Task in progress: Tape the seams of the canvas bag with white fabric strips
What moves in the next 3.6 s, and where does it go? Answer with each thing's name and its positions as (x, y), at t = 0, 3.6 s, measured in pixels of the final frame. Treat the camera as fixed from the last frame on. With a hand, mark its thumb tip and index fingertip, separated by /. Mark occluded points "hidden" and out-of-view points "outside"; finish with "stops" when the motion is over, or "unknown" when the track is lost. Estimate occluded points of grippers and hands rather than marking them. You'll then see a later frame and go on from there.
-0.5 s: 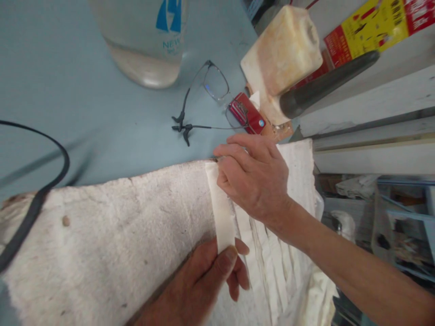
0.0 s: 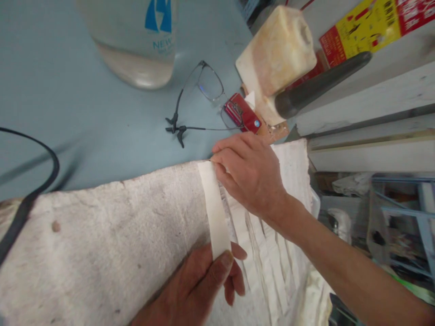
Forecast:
white fabric strip: (216, 215) outside

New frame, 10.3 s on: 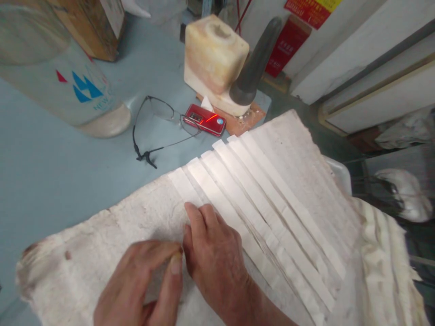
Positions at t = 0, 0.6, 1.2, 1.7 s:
white fabric strip: (192, 201) (199, 208) (199, 209) (197, 202)
left hand: (173, 258)/(182, 255) (174, 173)/(181, 171) (173, 174)/(178, 174) (163, 179)/(168, 178)
right hand: (193, 224)/(184, 209) (201, 242)/(189, 230) (201, 234)/(190, 235) (202, 216)/(195, 222)

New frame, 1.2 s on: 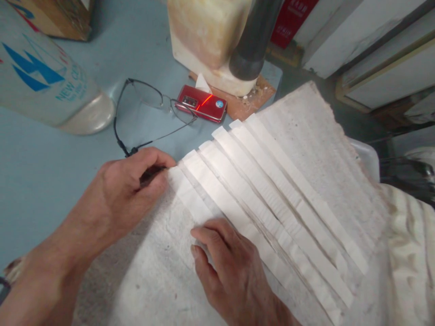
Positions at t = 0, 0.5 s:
left hand: (164, 172)/(173, 171) (153, 179)/(163, 176)
right hand: (202, 238)/(189, 239) (199, 222)/(193, 228)

